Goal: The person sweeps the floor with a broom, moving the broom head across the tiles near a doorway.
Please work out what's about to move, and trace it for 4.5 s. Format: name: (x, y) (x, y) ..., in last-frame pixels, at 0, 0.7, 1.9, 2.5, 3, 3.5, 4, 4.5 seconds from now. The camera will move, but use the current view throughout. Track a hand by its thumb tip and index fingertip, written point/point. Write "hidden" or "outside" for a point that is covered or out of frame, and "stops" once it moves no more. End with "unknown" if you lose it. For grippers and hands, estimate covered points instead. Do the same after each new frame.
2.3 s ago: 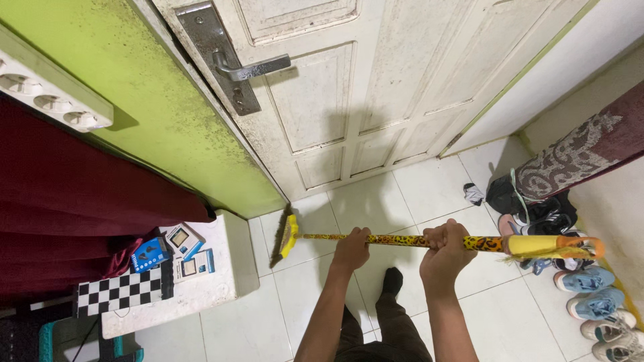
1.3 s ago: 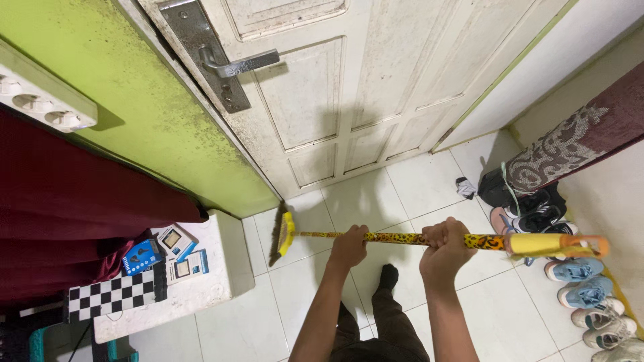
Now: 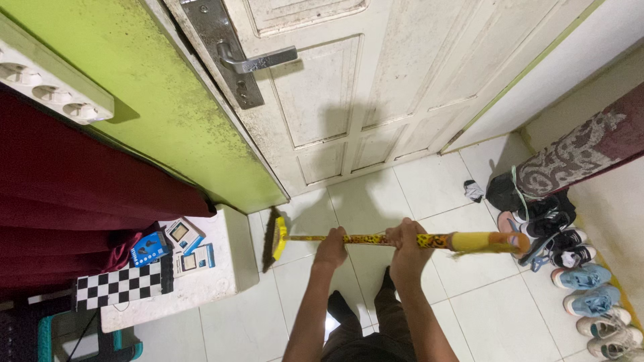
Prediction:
yellow broom with leopard-print handle: (367, 239) (382, 227) (419, 202) (412, 201) (445, 186) (417, 198) (432, 188) (424, 190)
left hand: (341, 248)/(344, 240) (349, 236)/(352, 226) (387, 219)/(387, 208) (379, 219)/(378, 211) (409, 207)/(408, 197) (382, 217)/(381, 207) (396, 207)/(397, 200) (392, 209)/(394, 198)
right hand: (405, 221)/(402, 241) (426, 203)/(428, 224) (465, 170)/(469, 189) (455, 169)/(460, 183) (495, 152)/(505, 169) (460, 166)/(466, 182) (480, 153)/(486, 169) (464, 158)/(472, 174)

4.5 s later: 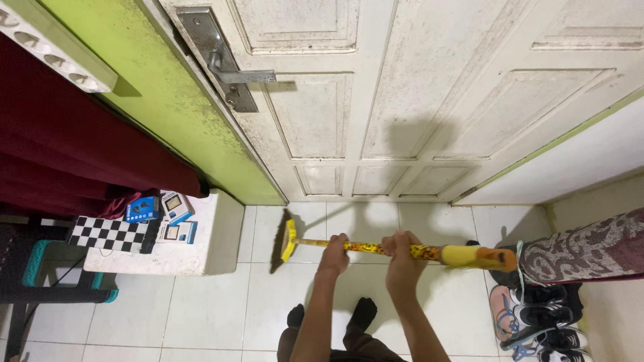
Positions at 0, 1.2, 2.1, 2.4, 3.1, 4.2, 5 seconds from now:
yellow broom with leopard-print handle: (366, 247) (389, 239) (394, 240) (383, 241) (417, 243) (424, 245) (409, 257)
left hand: (341, 253)/(347, 243) (360, 248)/(364, 236) (367, 246)/(370, 237) (350, 249)/(355, 238) (386, 249)/(388, 239) (389, 250)/(391, 241) (376, 261)/(380, 251)
right hand: (399, 232)/(400, 250) (433, 218)/(437, 239) (443, 220)/(441, 241) (428, 221)/(429, 238) (469, 225)/(467, 245) (479, 229)/(480, 250) (459, 246)/(455, 264)

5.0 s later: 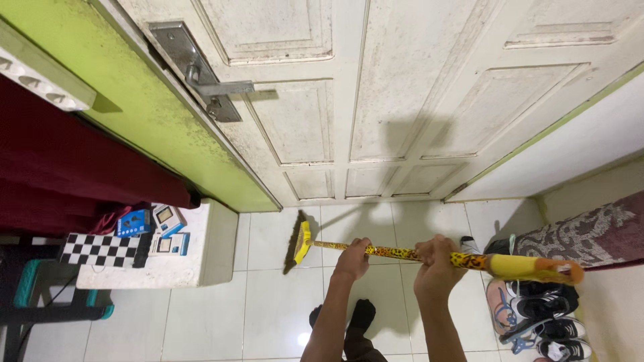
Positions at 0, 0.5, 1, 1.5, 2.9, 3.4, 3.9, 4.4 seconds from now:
yellow broom with leopard-print handle: (393, 252) (339, 259) (371, 269) (333, 267) (368, 267) (328, 263) (397, 251) (373, 251)
left hand: (364, 258)/(368, 248) (315, 261)/(317, 255) (346, 265)/(349, 259) (308, 266)/(313, 259) (340, 263)/(347, 255) (304, 266)/(310, 257) (364, 256)/(370, 244) (341, 260)/(344, 249)
right hand: (439, 238)/(435, 256) (374, 248)/(371, 265) (420, 261)/(416, 286) (368, 260)/(366, 280) (413, 264)/(406, 285) (357, 250)/(356, 269) (446, 235)/(444, 258) (409, 231)/(412, 250)

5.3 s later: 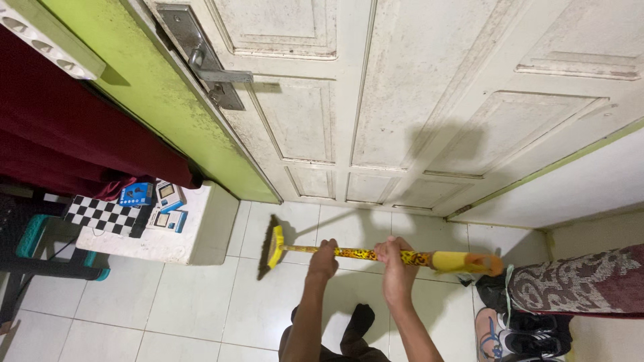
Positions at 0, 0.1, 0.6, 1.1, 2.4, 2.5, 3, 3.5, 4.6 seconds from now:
yellow broom with leopard-print handle: (356, 253) (368, 253) (380, 252) (388, 256) (410, 256) (398, 255) (366, 273) (346, 288) (332, 302)
left hand: (329, 261)/(333, 249) (339, 261)/(344, 249) (344, 259)/(351, 249) (358, 260)/(364, 250) (372, 258)/(380, 248) (360, 254)/(368, 245) (337, 267)/(346, 256) (315, 278)/(329, 267) (306, 285)/(320, 277)
right hand: (389, 240)/(390, 257) (400, 240)/(401, 259) (425, 239)/(419, 253) (428, 244)/(425, 262) (470, 245)/(465, 267) (455, 246)/(447, 264) (410, 275)/(399, 292) (390, 298)/(379, 316) (372, 320)/(360, 339)

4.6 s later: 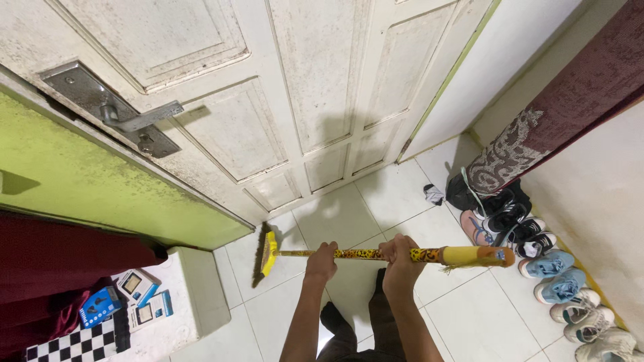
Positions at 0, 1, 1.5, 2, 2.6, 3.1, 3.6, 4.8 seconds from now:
yellow broom with leopard-print handle: (359, 253) (355, 252) (391, 240) (350, 248) (391, 199) (377, 193) (388, 180) (370, 191)
left hand: (329, 262)/(335, 249) (325, 265)/(330, 251) (360, 244)/(363, 238) (323, 263)/(327, 250) (362, 221)/(364, 209) (353, 220)/(351, 209) (360, 209)/(361, 199) (347, 214)/(348, 206)
right hand: (399, 236)/(400, 256) (391, 230)/(394, 250) (438, 219)/(437, 237) (384, 224)/(386, 242) (431, 162)/(437, 180) (405, 150)/(413, 166) (420, 138)/(425, 150) (394, 150)/(403, 167)

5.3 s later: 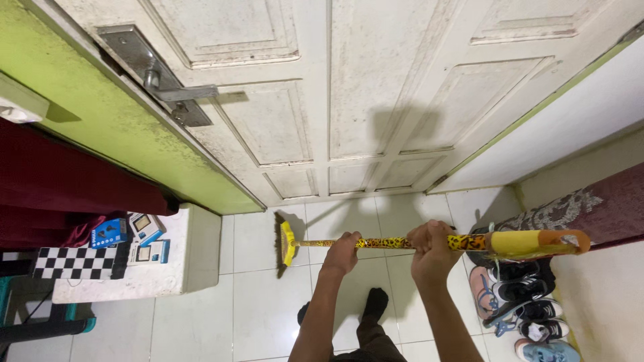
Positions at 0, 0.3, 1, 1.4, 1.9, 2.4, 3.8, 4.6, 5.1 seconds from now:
yellow broom with leopard-print handle: (384, 242) (351, 248) (332, 258) (331, 255) (319, 259) (332, 258) (350, 258) (393, 235) (447, 218)
left hand: (353, 251)/(357, 241) (318, 260)/(326, 247) (306, 262)/(315, 250) (308, 262)/(317, 248) (299, 264)/(306, 252) (310, 260)/(316, 250) (325, 262)/(331, 251) (361, 250)/(363, 239) (408, 229)/(412, 221)
right hand: (434, 222)/(435, 246) (393, 231)/(394, 251) (370, 244)/(369, 265) (366, 244)/(361, 264) (349, 246)/(348, 269) (372, 245)/(369, 269) (386, 247)/(384, 268) (440, 209)/(443, 227) (508, 191)/(509, 210)

